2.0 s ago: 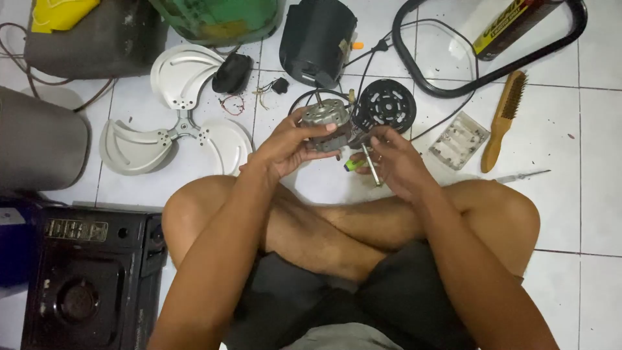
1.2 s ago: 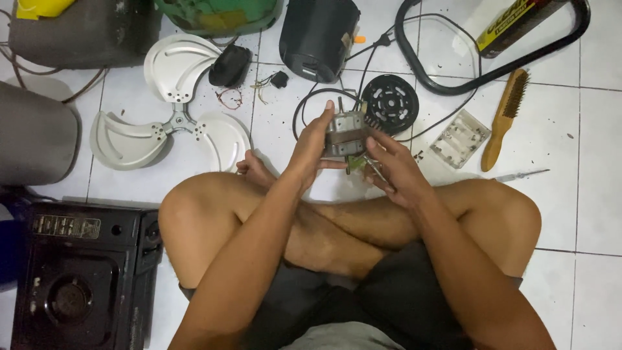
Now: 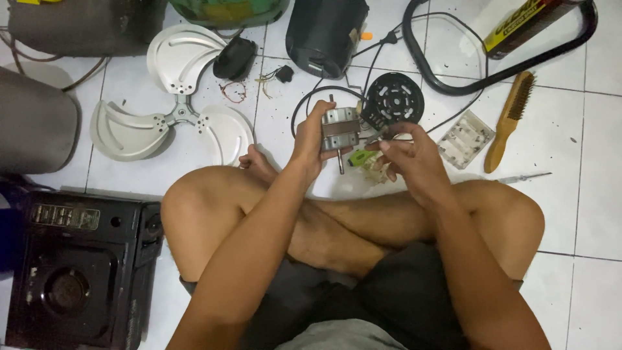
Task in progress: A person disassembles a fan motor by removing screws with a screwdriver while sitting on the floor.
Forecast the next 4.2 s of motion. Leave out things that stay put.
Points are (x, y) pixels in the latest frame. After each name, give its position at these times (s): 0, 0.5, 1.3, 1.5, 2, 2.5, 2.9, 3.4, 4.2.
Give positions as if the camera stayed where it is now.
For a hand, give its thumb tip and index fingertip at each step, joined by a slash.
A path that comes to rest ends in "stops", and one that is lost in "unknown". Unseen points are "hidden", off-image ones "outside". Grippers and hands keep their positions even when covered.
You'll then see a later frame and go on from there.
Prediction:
metal fan motor: (339, 128) (344, 131) (350, 131) (352, 130) (354, 132) (358, 128) (360, 130) (354, 128) (352, 129)
metal mounting bracket with rod: (381, 142) (371, 138) (366, 130) (367, 130) (366, 135) (371, 132) (373, 134) (380, 119) (384, 119)
left hand: (337, 100)/(338, 114) (348, 95)/(347, 112) (360, 106)/(350, 114) (358, 106)/(350, 114) (359, 106)/(353, 113) (369, 126)/(360, 114) (368, 128)/(360, 113) (351, 99)/(352, 109) (343, 88)/(355, 99)
right hand: (384, 144)/(390, 128) (371, 141)/(382, 129) (374, 140)/(376, 121) (402, 139)/(393, 117) (365, 142)/(372, 132) (374, 135)/(378, 130) (400, 141)/(393, 123) (393, 126)/(394, 120) (401, 124)/(396, 113)

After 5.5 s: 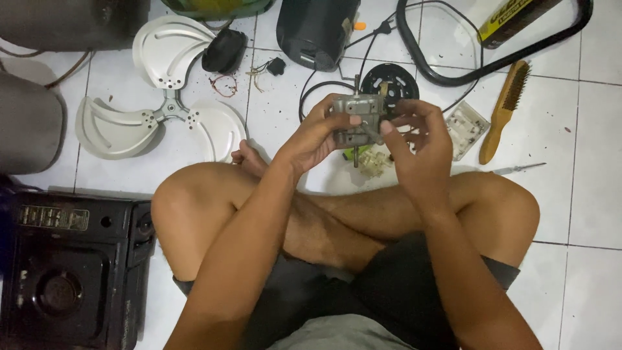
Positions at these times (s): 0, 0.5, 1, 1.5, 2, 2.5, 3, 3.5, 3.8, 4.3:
metal fan motor: (356, 121) (362, 125) (363, 127) (365, 127) (362, 130) (357, 132) (359, 131) (367, 131) stops
metal mounting bracket with rod: (370, 121) (373, 125) (372, 128) (371, 129) (371, 133) (367, 134) (368, 134) (377, 134) stops
clear plastic screw tray: (463, 131) (463, 131) (463, 131) (463, 131) (463, 131) (463, 131) (463, 131) (463, 131) (463, 131) (447, 123)
left hand: (361, 118)/(355, 104) (365, 120)/(360, 111) (365, 123)/(362, 111) (367, 125)/(364, 113) (371, 126)/(364, 115) (366, 124)/(357, 117) (369, 121)/(360, 114) (379, 125)/(368, 115) (381, 125)/(371, 114) (379, 120)/(367, 112)
right hand: (386, 124)/(402, 105) (383, 122)/(385, 107) (381, 126)/(386, 104) (380, 130)/(388, 109) (378, 129)/(386, 110) (377, 128)/(381, 112) (475, 113)/(466, 107) (489, 137)/(481, 131) (481, 148)/(478, 134) (460, 148)/(462, 131)

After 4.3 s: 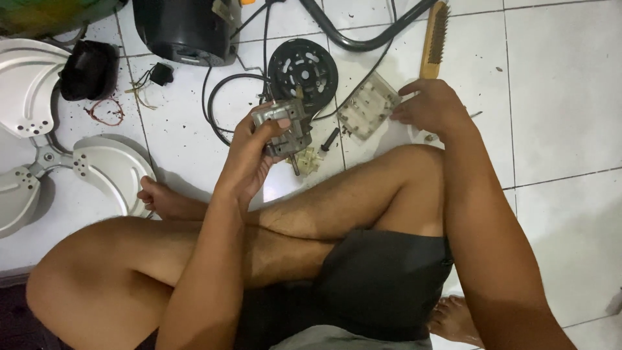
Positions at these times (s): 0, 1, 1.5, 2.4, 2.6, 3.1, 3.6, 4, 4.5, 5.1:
small metal screw: hidden hidden hidden hidden hidden hidden (348, 96) (352, 88) (358, 86) (368, 76)
right hand: (396, 119)/(396, 97) (398, 96)/(392, 89) (379, 111)/(369, 103) (379, 94)/(370, 89) (363, 110)/(352, 106) (358, 111)/(351, 110) (354, 92)/(348, 94) (362, 87)/(356, 84) (366, 84)/(359, 81) (378, 79)/(372, 71)

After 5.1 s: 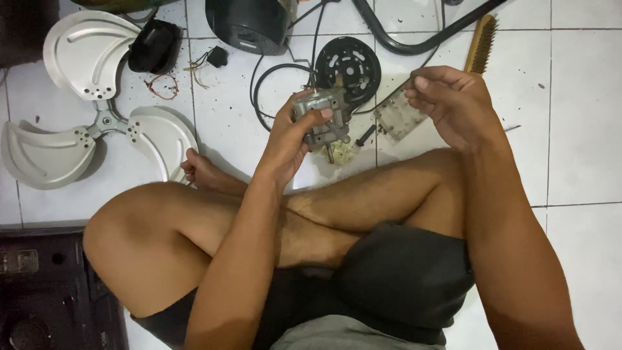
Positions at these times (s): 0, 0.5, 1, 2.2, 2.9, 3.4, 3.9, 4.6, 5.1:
metal mounting bracket with rod: (335, 118) (336, 123) (339, 127) (346, 138) (348, 136) (348, 139) (341, 138) (338, 138) (334, 135)
small metal screw: (412, 81) (419, 73) (397, 95) (338, 110) (335, 108) (335, 113) (333, 111) (335, 114) (330, 109)
left hand: (324, 115)/(321, 90) (326, 119)/(321, 92) (329, 122)/(324, 93) (335, 117)/(322, 91) (336, 116)/(312, 87) (339, 118)/(318, 91) (333, 117)/(318, 92) stops
right hand: (421, 83)/(417, 76) (428, 76)/(428, 70) (406, 93)/(407, 86) (349, 112)/(353, 104) (344, 107)/(348, 105) (348, 111)/(341, 100) (343, 112)/(342, 105) (346, 117)/(347, 108) (335, 110)/(342, 96)

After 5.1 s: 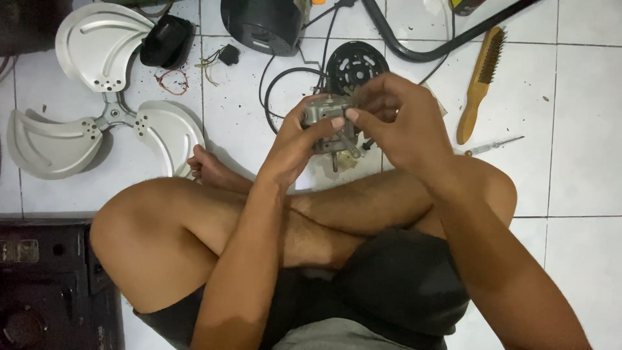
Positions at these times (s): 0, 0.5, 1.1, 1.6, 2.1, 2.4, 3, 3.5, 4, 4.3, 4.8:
left hand: (343, 119)/(336, 99) (345, 118)/(333, 96) (341, 120)/(342, 107) (336, 115)/(331, 97) (342, 111)/(327, 87) (343, 117)/(328, 90) (341, 117)/(329, 98) (341, 122)/(337, 106) (343, 126)/(334, 109) (342, 117)/(326, 97) (342, 112)/(327, 98)
right hand: (350, 112)/(357, 98) (354, 112)/(353, 106) (354, 116)/(345, 108) (346, 113)/(354, 108) (344, 104)/(351, 103) (343, 107)/(352, 104) (345, 107)/(348, 100) (352, 119)/(355, 109) (349, 120)/(351, 115) (348, 105)/(352, 105) (345, 107)/(349, 103)

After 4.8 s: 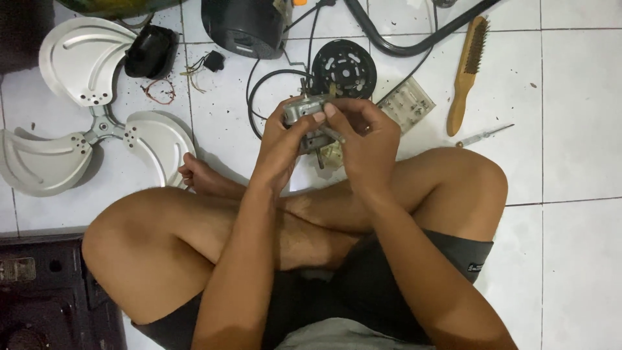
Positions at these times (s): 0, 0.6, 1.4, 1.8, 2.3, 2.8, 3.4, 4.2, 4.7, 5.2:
metal fan motor: (310, 122) (309, 122) (288, 110) (282, 108) (282, 108) (282, 105) (288, 106) (290, 109) (291, 106) (291, 104)
metal mounting bracket with rod: (328, 132) (326, 128) (304, 112) (298, 110) (298, 110) (305, 111) (314, 118) (317, 126) (326, 135) (324, 135)
green-handled screwdriver: hidden hidden (312, 145) (312, 145) (312, 153) (370, 130) (376, 129) (368, 132) (368, 136) (362, 133)
small metal screw: hidden hidden hidden hidden hidden hidden (315, 92) (312, 98) (319, 104) (316, 104)
left hand: (326, 113)/(312, 99) (320, 111)/(308, 97) (294, 97)/(281, 89) (287, 97)/(279, 85) (286, 96)/(280, 85) (290, 97)/(276, 79) (294, 107)/(284, 82) (305, 105)/(288, 79) (317, 115)/(285, 77) (317, 117)/(285, 79)
right hand: (327, 108)/(332, 104) (342, 106)/(340, 98) (329, 138)/(327, 139) (328, 137)/(328, 142) (330, 144)/(320, 140) (361, 142)/(367, 108) (377, 143)/(385, 119) (364, 137)/(373, 122) (365, 137)/(373, 126) (360, 145)/(378, 132)

